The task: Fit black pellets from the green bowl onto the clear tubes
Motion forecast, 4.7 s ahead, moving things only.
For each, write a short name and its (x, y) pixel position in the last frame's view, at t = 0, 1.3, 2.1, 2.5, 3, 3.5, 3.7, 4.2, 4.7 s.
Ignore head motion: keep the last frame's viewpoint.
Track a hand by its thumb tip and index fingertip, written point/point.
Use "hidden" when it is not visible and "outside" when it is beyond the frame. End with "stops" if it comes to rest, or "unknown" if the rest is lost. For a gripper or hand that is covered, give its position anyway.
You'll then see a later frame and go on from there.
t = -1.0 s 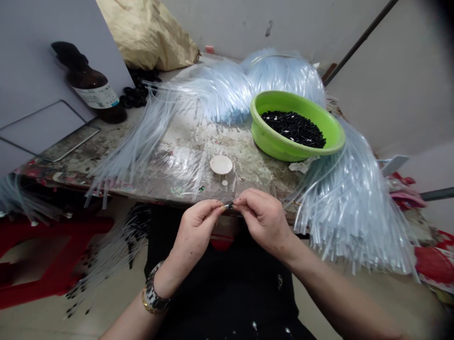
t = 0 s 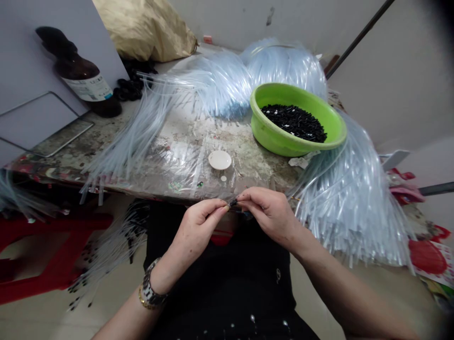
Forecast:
clear plastic tube: (228, 206) (232, 201) (231, 205) (231, 204) (231, 205) (230, 203) (230, 201) (238, 205) (246, 210)
black pellet: (233, 202) (237, 200) (236, 204) (235, 203) (236, 203) (234, 199) (233, 197) (242, 202) (250, 208)
crumpled white tissue: (301, 161) (301, 161) (289, 160) (285, 165) (287, 165) (286, 166) (290, 163) stops
left hand: (227, 207)/(233, 210) (231, 204)/(234, 208) (232, 209)/(233, 212) (232, 207)/(232, 211) (232, 208)/(232, 212) (232, 207)/(232, 210) (231, 206)/(232, 210) (239, 209)/(239, 210) (245, 213)/(250, 214)
right hand: (241, 201)/(238, 205) (259, 189)/(255, 189) (292, 160)/(294, 162) (291, 166)/(287, 163) (294, 166)/(288, 164) (291, 170)/(287, 165) (298, 165)/(293, 162) (280, 179)/(273, 179) (256, 206)/(255, 211)

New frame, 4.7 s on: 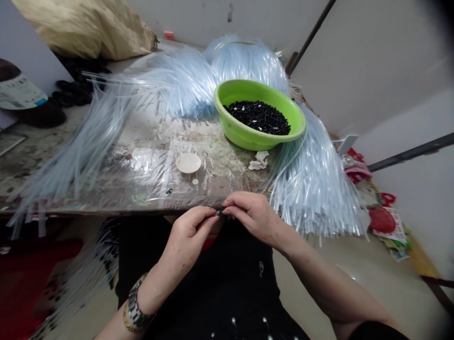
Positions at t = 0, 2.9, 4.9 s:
right hand: (225, 208)/(224, 213) (314, 108)/(315, 101) unknown

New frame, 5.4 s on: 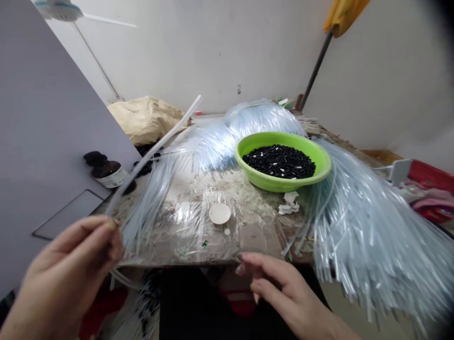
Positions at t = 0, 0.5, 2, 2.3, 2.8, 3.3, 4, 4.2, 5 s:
clear plastic tube: (166, 187) (208, 329) (214, 320) (216, 322) (213, 329) (213, 325) (215, 337) (215, 335) (212, 328)
white pellet: hidden hidden hidden hidden (272, 158) (237, 240) (231, 261) (230, 261) (235, 219)
right hand: (253, 283)/(238, 261) (234, 272)/(220, 265) (286, 166)/(286, 163) (278, 168)/(280, 162) (274, 160)/(271, 159) (239, 242)/(240, 243) (232, 264)/(233, 269) (234, 262)/(231, 267) (237, 218)/(236, 221)

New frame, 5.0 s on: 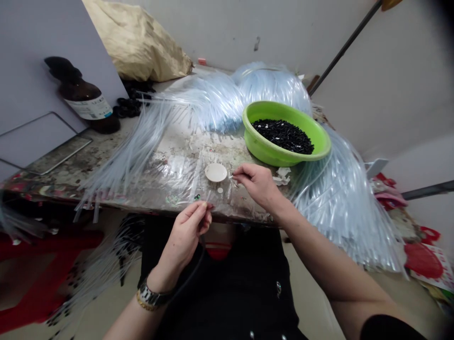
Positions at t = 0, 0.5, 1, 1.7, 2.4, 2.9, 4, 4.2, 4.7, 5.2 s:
clear plastic tube: (201, 257) (198, 257) (197, 257) (198, 257) (196, 257) (201, 258) (224, 218) (225, 218) (227, 220) (227, 222)
white pellet: (232, 177) hidden hidden hidden (222, 184) (227, 202) (231, 217) (231, 216) (232, 220) (232, 222)
left hand: (209, 204)/(214, 207) (208, 206)/(212, 211) (208, 206)/(211, 211) (208, 206)/(212, 212) (209, 206)/(215, 208) (217, 211)/(221, 212) (222, 220)/(225, 225) (223, 220)/(226, 226) (225, 224)/(231, 225) (225, 221)/(229, 229)
right hand: (235, 177)/(233, 179) (228, 168)/(227, 172) (221, 171)/(220, 173) (222, 171)/(222, 173) (225, 183)/(224, 188) (231, 200)/(231, 204) (237, 213)/(238, 220) (241, 213)/(240, 221) (241, 216)/(240, 225) (243, 219)/(240, 227)

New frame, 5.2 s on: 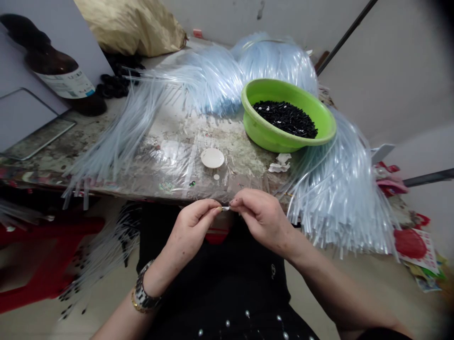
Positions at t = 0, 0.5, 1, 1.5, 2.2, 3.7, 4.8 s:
clear plastic tube: (221, 209) (224, 208) (228, 207) (228, 208) (231, 216) (226, 199) outside
white pellet: (226, 209) (229, 207) (232, 205) (233, 205) (234, 215) (232, 196) outside
left hand: (219, 208)/(223, 216) (223, 211)/(228, 217) (226, 210)/(231, 217) (228, 211)/(233, 215) (230, 214)/(233, 224) (226, 203)/(229, 208) unknown
right hand: (238, 206)/(234, 214) (238, 204)/(234, 211) (238, 206)/(234, 209) (241, 204)/(238, 209) (238, 216)/(238, 224) (238, 203)/(231, 201) outside

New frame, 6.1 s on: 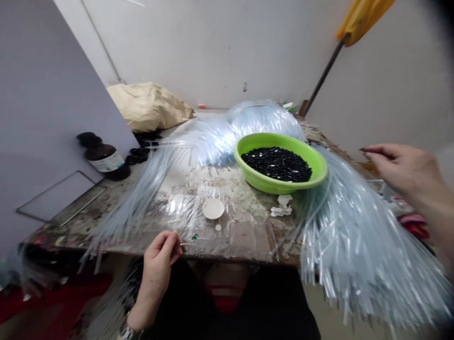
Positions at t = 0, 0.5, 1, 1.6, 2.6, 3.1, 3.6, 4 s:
left hand: (178, 232)/(179, 243) (129, 203)/(125, 201) (129, 200)/(129, 204) (136, 198)/(130, 200) unknown
right hand: (368, 155)/(362, 151) (293, 281)/(278, 274) (257, 317)/(245, 313) (245, 329)/(236, 332) (258, 247)/(248, 249) (268, 228)/(259, 227) (287, 172)/(281, 172) (276, 176)/(271, 174)

